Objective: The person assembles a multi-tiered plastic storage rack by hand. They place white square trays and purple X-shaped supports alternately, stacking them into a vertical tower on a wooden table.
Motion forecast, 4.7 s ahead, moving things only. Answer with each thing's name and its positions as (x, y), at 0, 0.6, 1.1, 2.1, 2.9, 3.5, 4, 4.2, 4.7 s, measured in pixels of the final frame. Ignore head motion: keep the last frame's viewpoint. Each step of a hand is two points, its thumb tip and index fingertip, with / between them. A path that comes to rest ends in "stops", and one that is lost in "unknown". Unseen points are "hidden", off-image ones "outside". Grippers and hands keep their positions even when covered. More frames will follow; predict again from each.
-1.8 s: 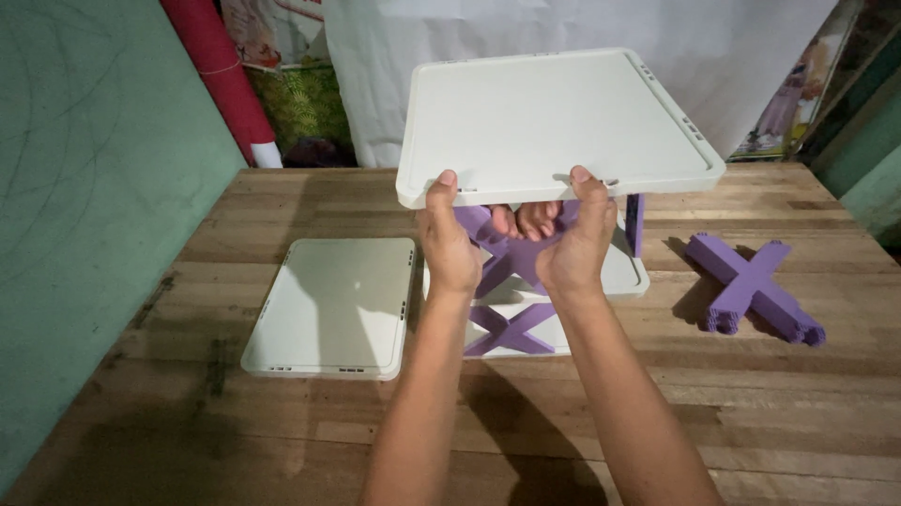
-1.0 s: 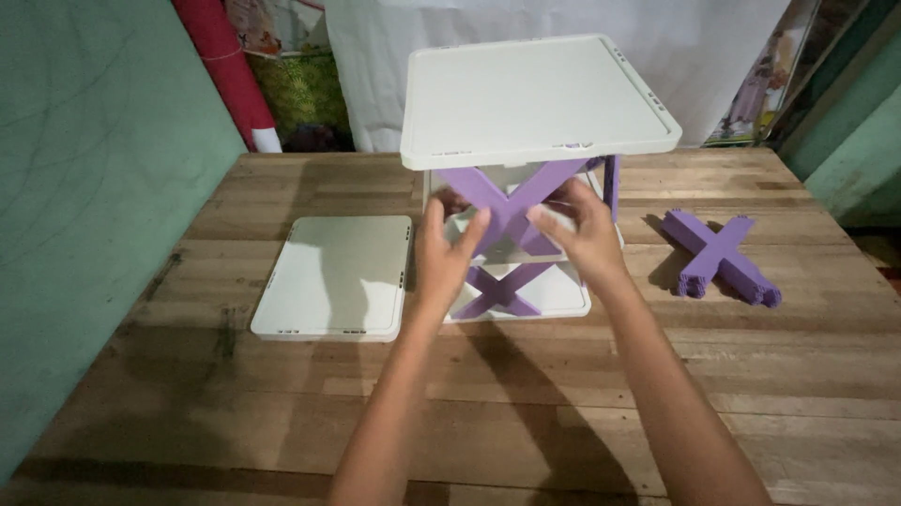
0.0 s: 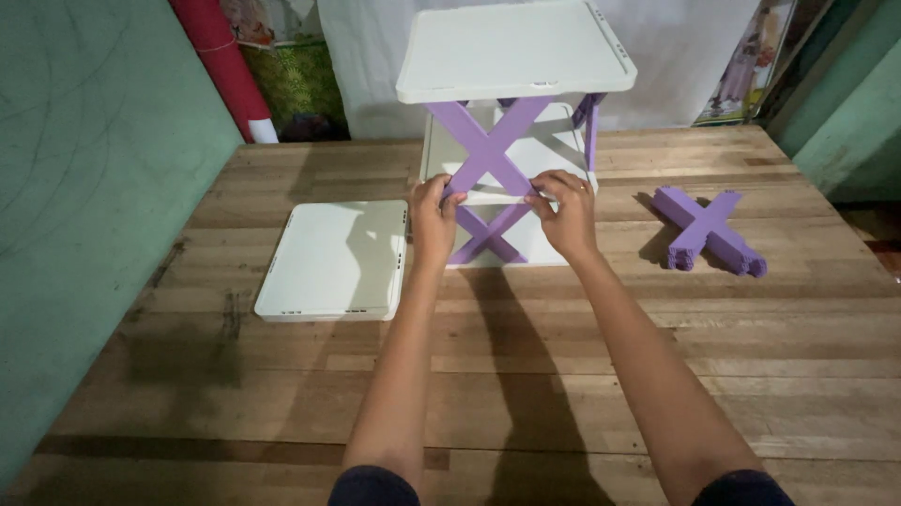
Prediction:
purple X-shaped support: (707, 219) (707, 219) (707, 219) (722, 218) (741, 192) (670, 72) outside outside outside
left hand: (465, 192)/(450, 179) (467, 205)/(439, 177) (589, 268)/(577, 243) (680, 252)/(674, 241) (671, 225)/(668, 213) (587, 146)/(581, 133) (466, 87)/(461, 73) (452, 78)/(447, 63) (448, 80)/(443, 62)
right hand: (525, 198)/(532, 185) (560, 226)/(555, 189) (698, 270)/(703, 249) (752, 267)/(762, 255) (731, 256)/(740, 246) (676, 171)/(680, 160) (569, 103)/(574, 89) (554, 91)/(556, 76) (546, 84)/(547, 72)

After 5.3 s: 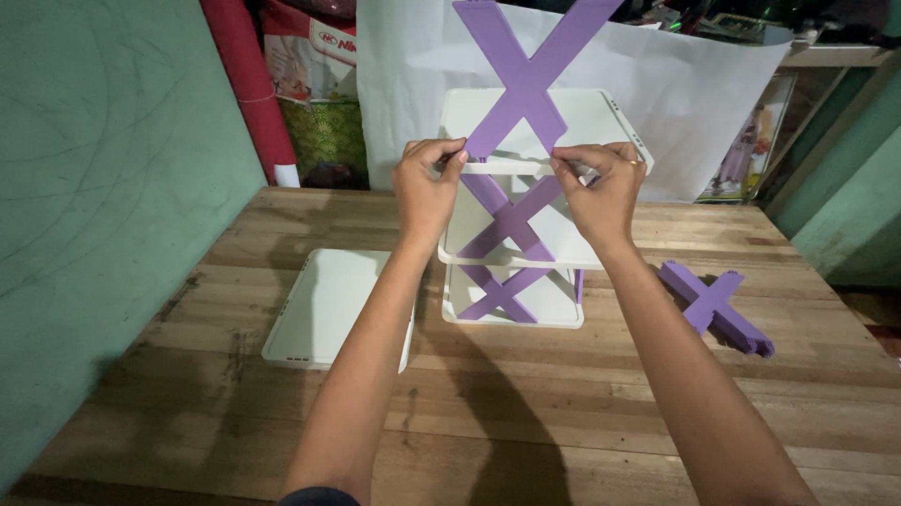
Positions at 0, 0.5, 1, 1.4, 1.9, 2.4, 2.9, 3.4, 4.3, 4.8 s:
left hand: (465, 157)/(464, 142) (461, 156)/(446, 141) (461, 128)/(484, 141) (468, 132)/(497, 146) (469, 136)/(490, 143) (470, 136)/(487, 144) (470, 136)/(488, 144) (459, 142)/(453, 148) (498, 153)/(482, 111) (543, 259)/(556, 228)
right hand: (552, 164)/(555, 157) (555, 160)/(563, 142) (514, 104)/(520, 100) (508, 112)/(513, 109) (508, 118)/(514, 116) (508, 119)/(513, 114) (508, 117)/(514, 115) (532, 114)/(543, 101) (556, 145)/(562, 124) (645, 194)/(642, 149)

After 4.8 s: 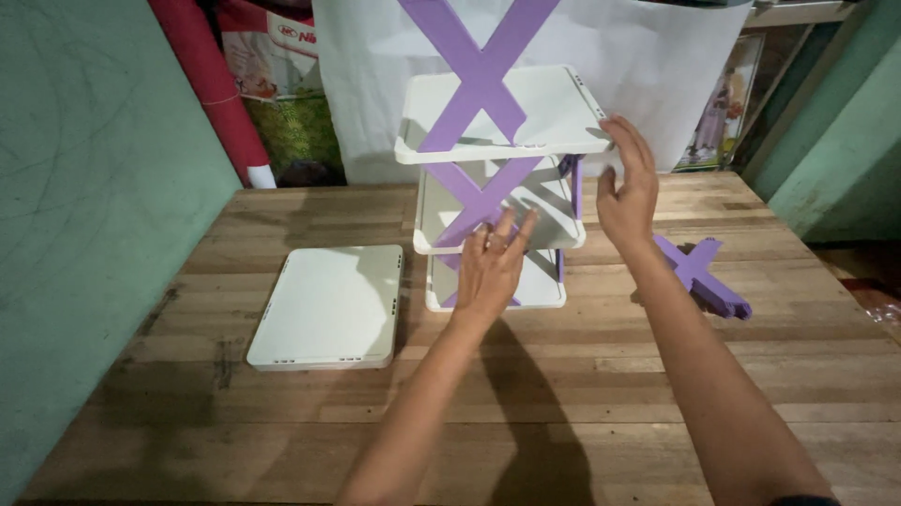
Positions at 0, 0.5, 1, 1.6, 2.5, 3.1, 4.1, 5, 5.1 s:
white and purple tiered rack: (500, 200) (497, 200) (504, 205) (523, 203) (512, 208) stops
purple X-shaped support: (481, 74) (464, 75) (428, 65) (426, 56) (421, 58) (419, 48) stops
purple X-shaped support: (691, 266) (691, 266) (691, 266) (691, 266) (691, 266) (691, 266) (691, 266) (711, 260) (712, 257)
left hand: (517, 245)/(527, 213) (503, 245)/(508, 228) (465, 241)/(473, 224) (521, 189)/(505, 161) (433, 166)/(434, 150) (455, 208)/(440, 159) (661, 307)/(654, 289) (648, 303)/(644, 293) (644, 303)/(643, 293)
right hand: (611, 172)/(603, 127) (594, 161)/(593, 144) (531, 191)/(534, 169) (622, 158)/(621, 112) (572, 175)/(569, 144) (624, 207)/(625, 169) (754, 310)/(767, 298) (747, 314)/(750, 307) (743, 315)/(747, 307)

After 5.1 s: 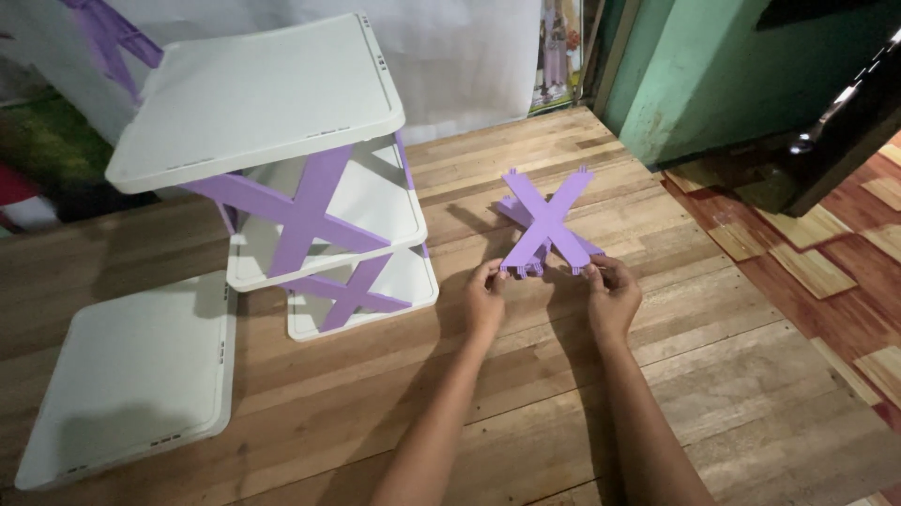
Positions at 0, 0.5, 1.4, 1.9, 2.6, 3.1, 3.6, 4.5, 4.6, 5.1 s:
purple X-shaped support: (548, 219) (537, 214) (338, 98) (230, 32) (242, 32) (236, 31) (226, 23) (222, 41) (223, 39) (218, 46)
left hand: (504, 273)/(502, 262) (496, 260)/(494, 249) (265, 204)/(260, 178) (174, 142)/(168, 126) (190, 140)/(185, 125) (188, 144)/(178, 128) (153, 135)/(214, 133) (180, 131)/(237, 129) (181, 132)/(233, 129) (191, 135)/(236, 131)
right hand: (590, 267)/(592, 258) (579, 268)/(584, 256) (407, 189)/(403, 162) (329, 127)/(321, 98) (341, 119)/(334, 92) (337, 117)/(332, 97) (254, 80)/(266, 41) (208, 88)/(224, 73) (211, 90)/(227, 74) (213, 98)/(225, 81)

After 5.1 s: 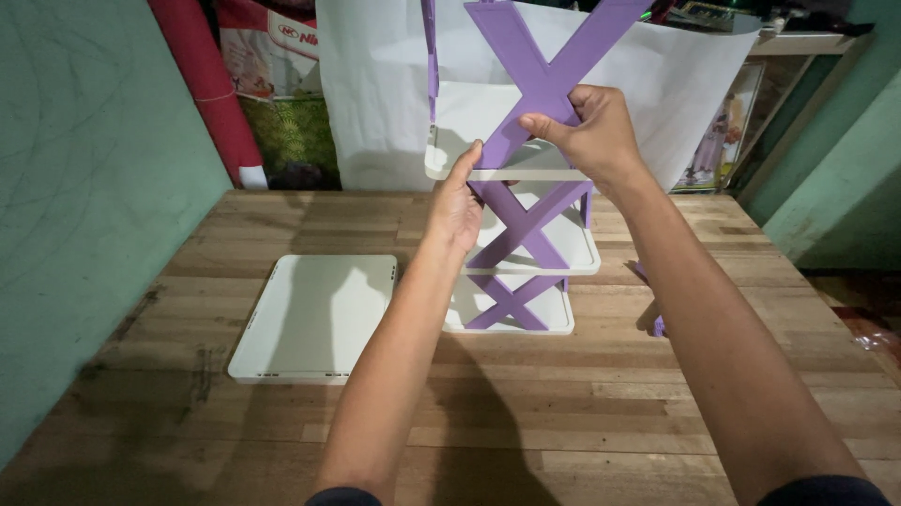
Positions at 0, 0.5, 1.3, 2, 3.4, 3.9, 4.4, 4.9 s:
left hand: (475, 143)/(493, 147) (474, 143)/(491, 143) (465, 128)/(424, 114) (574, 94)/(533, 106) (578, 100)/(530, 103) (582, 98)/(534, 97) (471, 124)/(434, 117) (477, 125)/(491, 127)
right hand: (521, 122)/(527, 112) (522, 120)/(528, 112) (662, 130)/(669, 131) (615, 126)/(546, 132) (602, 140)/(561, 139) (603, 136)/(555, 134) (632, 167)/(650, 170) (517, 110)/(532, 100)

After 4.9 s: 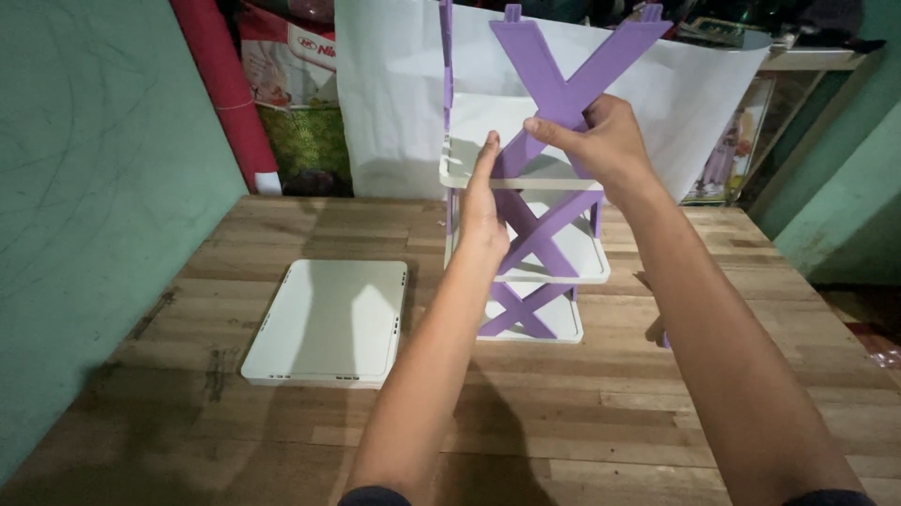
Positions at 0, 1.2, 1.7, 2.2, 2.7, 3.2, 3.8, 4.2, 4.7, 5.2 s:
purple X-shaped support: (448, 63) (448, 63) (448, 63) (459, 65) (487, 59) (515, 44) (530, 59) (530, 63) (545, 65) (547, 66)
purple X-shaped support: (562, 105) (562, 107) (562, 106) (558, 105) (530, 99) (509, 96) (481, 88) (448, 85) (432, 82) (429, 83)
left hand: (492, 140)/(505, 141) (496, 144)/(511, 150) (519, 179)/(522, 179) (546, 250)/(528, 234) (517, 244)/(512, 224) (525, 252)/(471, 220) (522, 272)/(476, 226) (482, 256)/(453, 214) (445, 238)/(436, 221) (427, 234)/(424, 229)
right hand: (532, 127)/(546, 116) (520, 145)/(532, 130) (558, 170)/(581, 142) (623, 198)/(621, 167) (620, 204)/(610, 180) (603, 215)/(629, 178) (620, 237)/(634, 211) (591, 265)/(618, 226) (565, 273)/(588, 245) (568, 284)/(586, 251)

